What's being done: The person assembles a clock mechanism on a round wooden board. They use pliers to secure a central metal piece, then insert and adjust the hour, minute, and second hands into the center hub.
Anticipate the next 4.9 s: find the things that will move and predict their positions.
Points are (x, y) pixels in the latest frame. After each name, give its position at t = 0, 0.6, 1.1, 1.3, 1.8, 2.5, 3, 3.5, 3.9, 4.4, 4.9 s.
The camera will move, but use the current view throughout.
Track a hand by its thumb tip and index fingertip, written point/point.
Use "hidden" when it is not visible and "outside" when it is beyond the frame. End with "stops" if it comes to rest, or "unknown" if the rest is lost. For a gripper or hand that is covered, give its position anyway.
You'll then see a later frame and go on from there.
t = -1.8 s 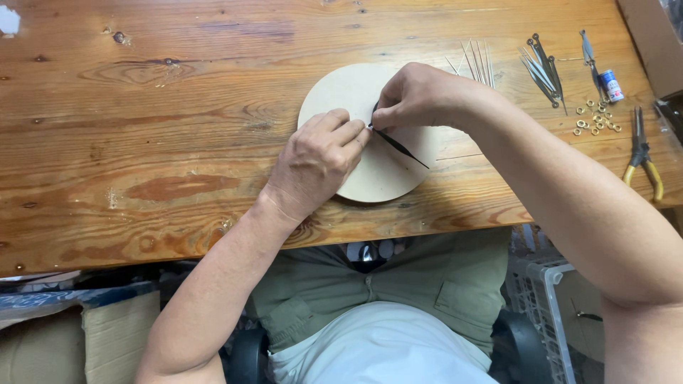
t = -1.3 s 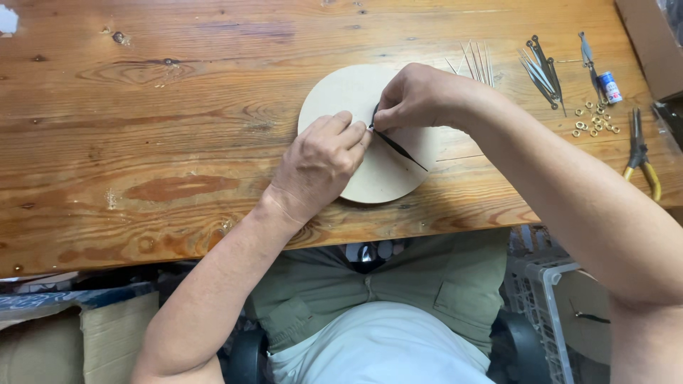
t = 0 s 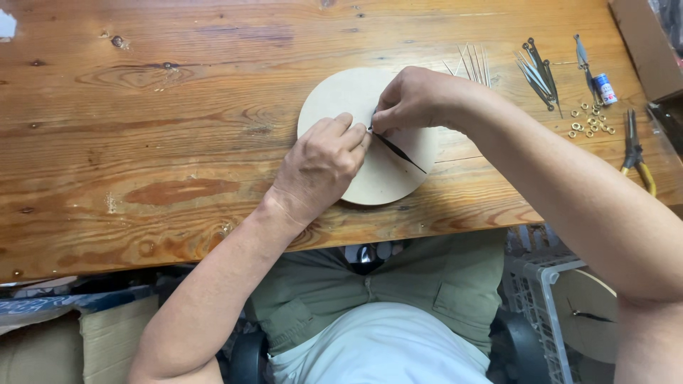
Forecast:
long black minute hand: (398, 151) (398, 150) (398, 150) (398, 151) (397, 152) (384, 161) (403, 152) (405, 130) (402, 134) (398, 139) (400, 143)
left hand: (354, 130)/(357, 148) (354, 130)/(358, 145) (354, 131)/(358, 145) (358, 132)/(360, 140) (355, 131)/(356, 147) (358, 139)/(364, 139) (357, 144)/(364, 140) (356, 147)/(364, 143) (355, 146)/(365, 142) (362, 143)/(366, 141) (368, 135)/(370, 133)
right hand: (380, 127)/(384, 136) (381, 125)/(386, 137) (382, 125)/(384, 138) (378, 125)/(382, 136) (380, 129)/(385, 134) (374, 131)/(381, 133) (383, 136)/(390, 137) (386, 143)/(381, 129) stops

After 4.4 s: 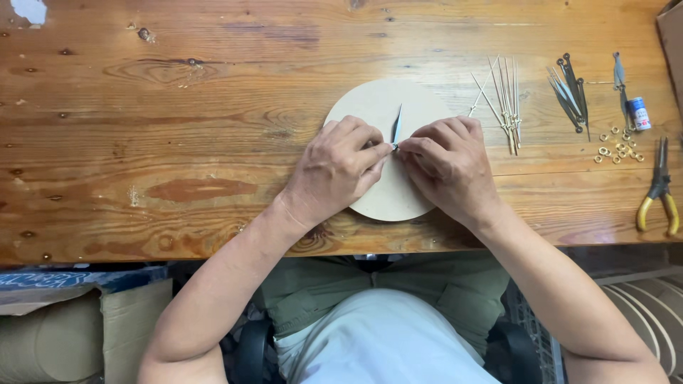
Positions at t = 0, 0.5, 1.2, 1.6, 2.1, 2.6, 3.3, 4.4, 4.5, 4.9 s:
left hand: (383, 156)/(387, 153) (389, 147)/(390, 145) (387, 149)/(390, 146) (387, 150)/(390, 147) (389, 147)/(386, 145) (387, 145)/(380, 150) (387, 143)/(382, 149) (385, 148)/(380, 155) stops

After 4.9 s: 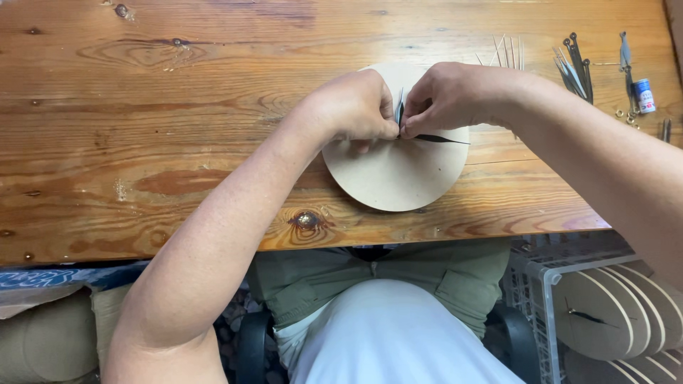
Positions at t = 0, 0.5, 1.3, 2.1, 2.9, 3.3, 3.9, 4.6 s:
long black minute hand: (434, 139) (435, 139) (434, 139) (433, 140) (433, 138) (435, 137) (427, 144) (425, 152)
left hand: (389, 135)/(386, 141) (390, 134)/(386, 141) (389, 132)/(385, 142) (386, 133)/(383, 139) (387, 134)/(383, 141) (383, 130)/(382, 139) (388, 135)/(392, 124) (396, 143)/(393, 126)
right hand: (407, 130)/(414, 140) (407, 130)/(415, 139) (407, 131)/(412, 138) (408, 132)/(412, 138) (408, 131)/(411, 138) (409, 136)/(414, 141) (417, 154)/(420, 130) (431, 164)/(439, 148)

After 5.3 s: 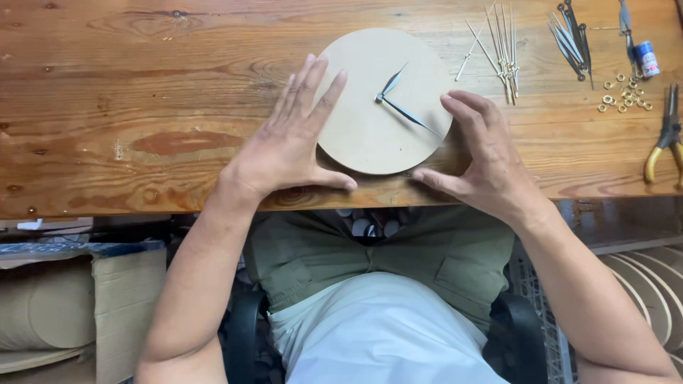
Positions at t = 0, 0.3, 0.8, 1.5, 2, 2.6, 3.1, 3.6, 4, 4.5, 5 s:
round wooden clock board: (381, 101) (383, 98) (378, 112) (372, 111) (372, 111) (360, 92) (366, 83) stops
long black minute hand: (407, 115) (422, 92) (417, 104) (411, 89) (405, 75) (396, 81) (394, 74) (400, 75) (403, 74) (402, 72) (398, 79)
short black hour hand: (393, 81) (393, 73) (392, 89) (384, 89) (384, 89) (379, 75) hidden hidden hidden hidden (383, 68)
left hand: (357, 191)/(344, 73) (363, 163)/(325, 64) (353, 169)/(329, 96) (334, 164)/(325, 94) (334, 168)/(328, 94) (316, 146)/(305, 72) (362, 73)/(324, 22) (363, 74)/(326, 23) (365, 74)/(323, 17) (371, 74)/(321, 13) (366, 102)/(350, 55)
right hand: (420, 175)/(443, 101) (436, 145)/(461, 87) (459, 105)/(456, 94) (450, 89)/(452, 82) (441, 66)/(443, 60) (440, 57)/(446, 49) (372, 64)/(384, 61) (365, 76)/(380, 65) (367, 78)/(379, 67) (367, 77)/(378, 63) (427, 76)/(427, 48)

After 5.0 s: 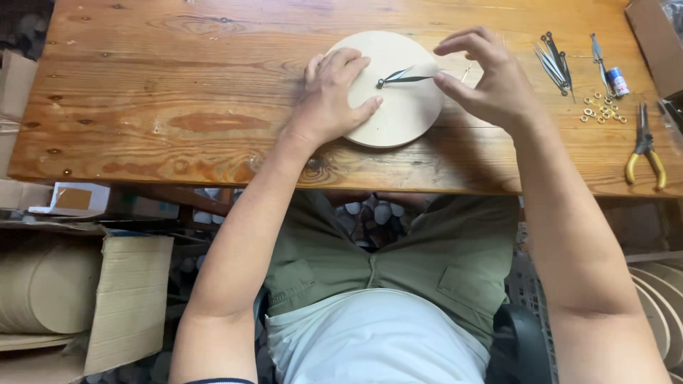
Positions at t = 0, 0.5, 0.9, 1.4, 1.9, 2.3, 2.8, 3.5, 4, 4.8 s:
round wooden clock board: (381, 90) (382, 92) (384, 93) (383, 85) (374, 115) stops
long black minute hand: (411, 79) (414, 83) (413, 82) (412, 65) (407, 102) (406, 107) (406, 105) (407, 106) (401, 107) (396, 109)
short black hour hand: (397, 75) (400, 80) (402, 82) (399, 68) (394, 104) stops
left hand: (381, 102)/(369, 63) (396, 126)/(378, 61) (382, 160)/(387, 63) (366, 142)/(353, 42) (343, 174)/(348, 89) (366, 126)/(361, 87) (383, 113)/(381, 105) (382, 107)/(380, 107) (382, 110)/(381, 109) (378, 107)/(374, 109)
right hand: (436, 76)/(436, 54) (427, 88)/(432, 79) (427, 81)/(431, 75) (461, 78)/(458, 48) (437, 128)/(448, 111) (449, 137)/(439, 116) (444, 125)/(436, 104) (455, 129)/(432, 108) (413, 112)/(412, 107) (414, 118)/(403, 112)

